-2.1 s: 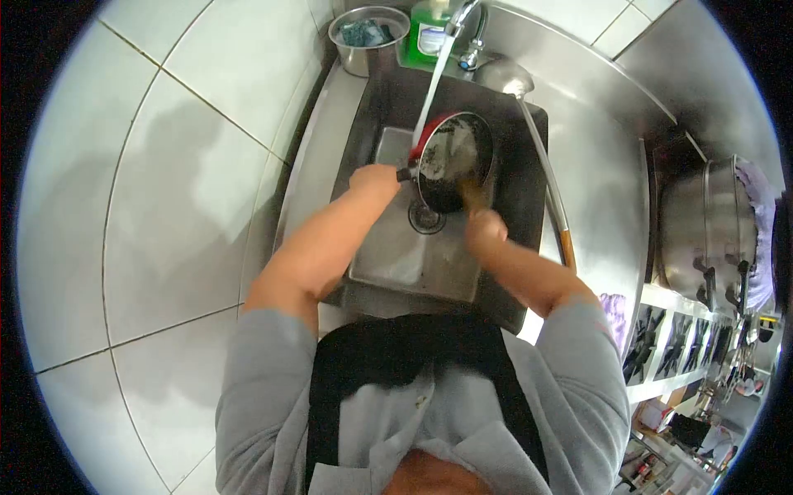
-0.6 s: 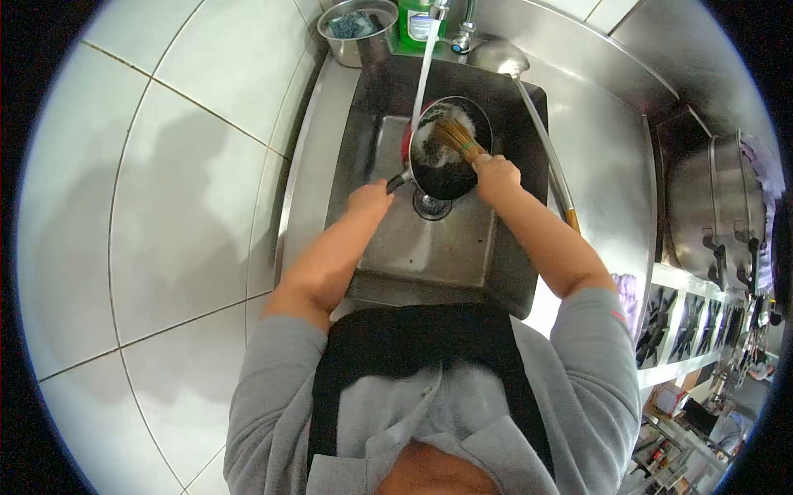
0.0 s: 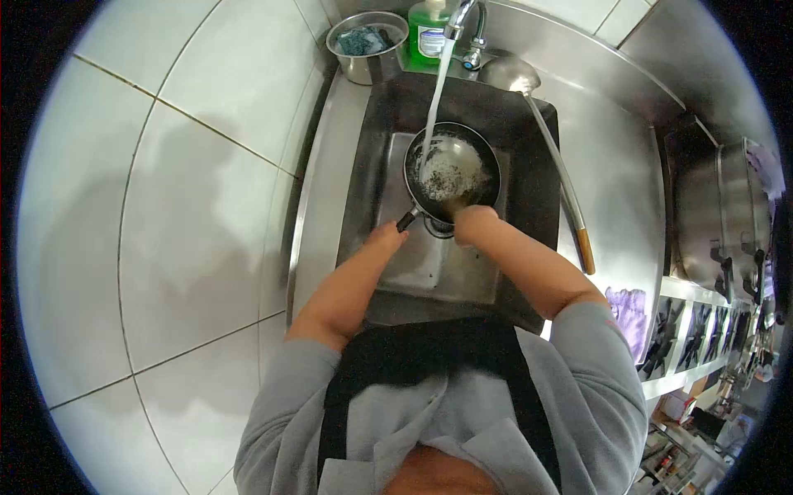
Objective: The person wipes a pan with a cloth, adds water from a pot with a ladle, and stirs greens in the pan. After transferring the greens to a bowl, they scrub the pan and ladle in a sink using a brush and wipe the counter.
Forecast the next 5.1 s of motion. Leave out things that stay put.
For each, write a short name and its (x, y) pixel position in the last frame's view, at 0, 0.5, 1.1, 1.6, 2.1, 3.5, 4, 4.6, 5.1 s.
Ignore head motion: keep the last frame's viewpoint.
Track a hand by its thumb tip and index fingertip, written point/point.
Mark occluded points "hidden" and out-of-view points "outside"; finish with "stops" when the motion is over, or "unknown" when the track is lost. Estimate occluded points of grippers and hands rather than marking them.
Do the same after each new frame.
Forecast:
red frying pan with black interior and handle: (451, 172) (459, 185) (462, 193) (449, 190) (447, 186) (448, 174) (477, 201) (463, 175) (464, 175)
bamboo pot brush: (460, 212) (430, 185) (425, 176) (431, 196) (433, 217) (460, 213) (435, 170) (486, 182) (490, 199)
left hand: (404, 229)/(393, 224) (419, 246)/(403, 243) (414, 257)/(399, 256) (403, 253)/(391, 249) (400, 248)/(389, 243) (396, 233)/(387, 227) (443, 241)/(438, 246) (409, 234)/(403, 228) (432, 159)/(431, 159)
right hand: (466, 223)/(466, 205) (424, 202)/(427, 190) (412, 169)/(425, 169) (442, 214)/(443, 198) (446, 236)/(440, 208) (489, 230)/(471, 216) (458, 206)/(447, 164) (495, 209)/(498, 184) (494, 226)/(495, 202)

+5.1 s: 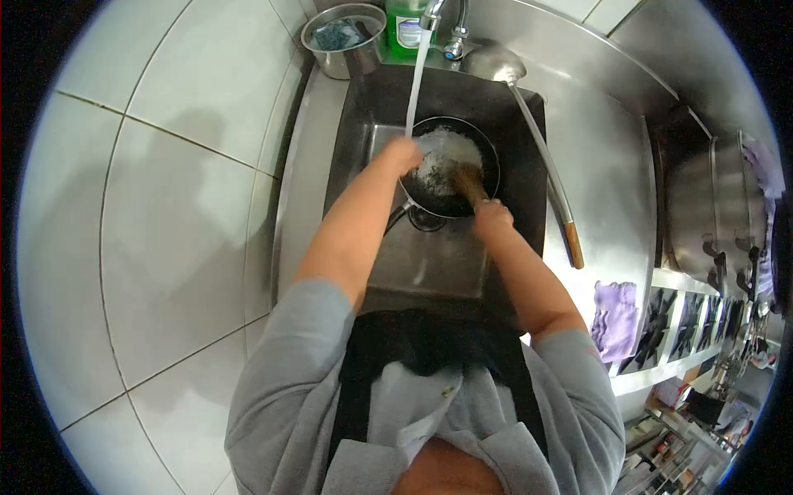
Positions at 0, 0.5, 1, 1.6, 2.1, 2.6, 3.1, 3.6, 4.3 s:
red frying pan with black interior and handle: (449, 167) (434, 168) (435, 168) (437, 167) (438, 164) (436, 169) (435, 166) (434, 169) (424, 165)
bamboo pot brush: (475, 192) (458, 213) (457, 189) (425, 194) (436, 156) (466, 208) (456, 212) (478, 194) (452, 224)
left hand: (415, 151)/(415, 152) (392, 223)/(378, 226) (392, 220)/(377, 223) (393, 226)/(376, 227) (403, 227)/(387, 231) (387, 224)/(375, 226) (386, 220)/(372, 218) (387, 224)/(375, 225) (403, 241)/(394, 249)
right hand: (480, 219)/(480, 195) (489, 222)/(473, 211) (478, 213)/(470, 198) (450, 223)/(441, 195) (415, 161)/(439, 156) (496, 225)/(475, 207) (487, 227)/(468, 214) (504, 215)/(490, 191) (482, 285)/(484, 235)

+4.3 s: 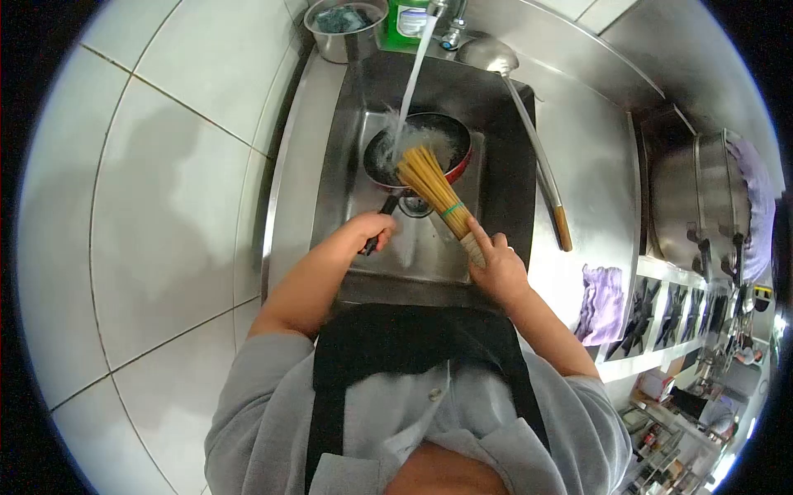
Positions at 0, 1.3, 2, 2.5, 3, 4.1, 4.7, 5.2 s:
bamboo pot brush: (446, 203) (451, 205) (437, 190) (443, 132) (449, 136) (441, 197) (387, 162) (390, 177)
left hand: (396, 222)/(386, 229) (399, 232)/(393, 227) (373, 222)/(369, 214) (370, 217)/(367, 212) (368, 216)/(366, 211) (355, 210)/(352, 205) (363, 218)/(360, 209) (369, 226)/(362, 216)
right hand: (475, 264)/(478, 214) (438, 202)/(434, 207) (433, 168)/(423, 172) (428, 130)/(428, 134) (443, 116)/(429, 118) (462, 223)/(444, 195) (393, 171)/(391, 157) (406, 203)/(398, 186)

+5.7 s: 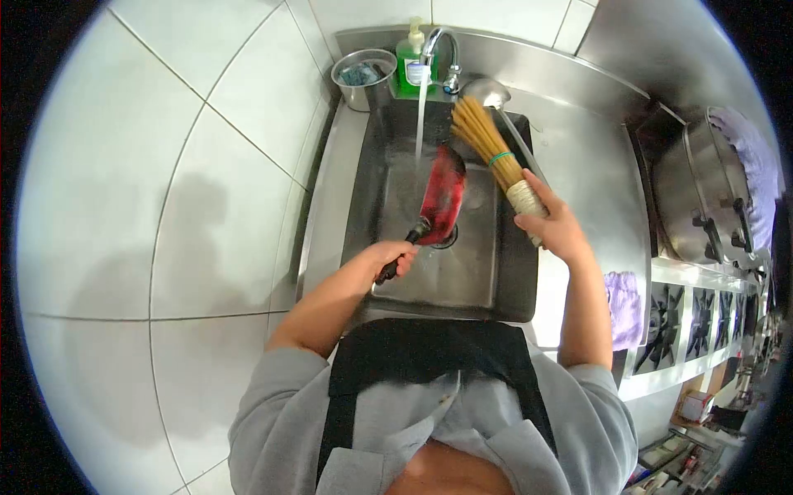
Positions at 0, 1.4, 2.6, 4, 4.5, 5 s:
red frying pan with black interior and handle: (442, 194) (367, 244) (373, 246) (367, 249) (372, 242) (381, 245)
small purple cloth: (623, 309) (623, 309) (623, 309) (536, 99) (620, 187) (616, 318)
left hand: (414, 247)/(408, 251) (354, 346)/(358, 341) (339, 324)/(344, 321) (339, 330)/(341, 330) (343, 339)/(345, 337) (352, 331)/(357, 327)

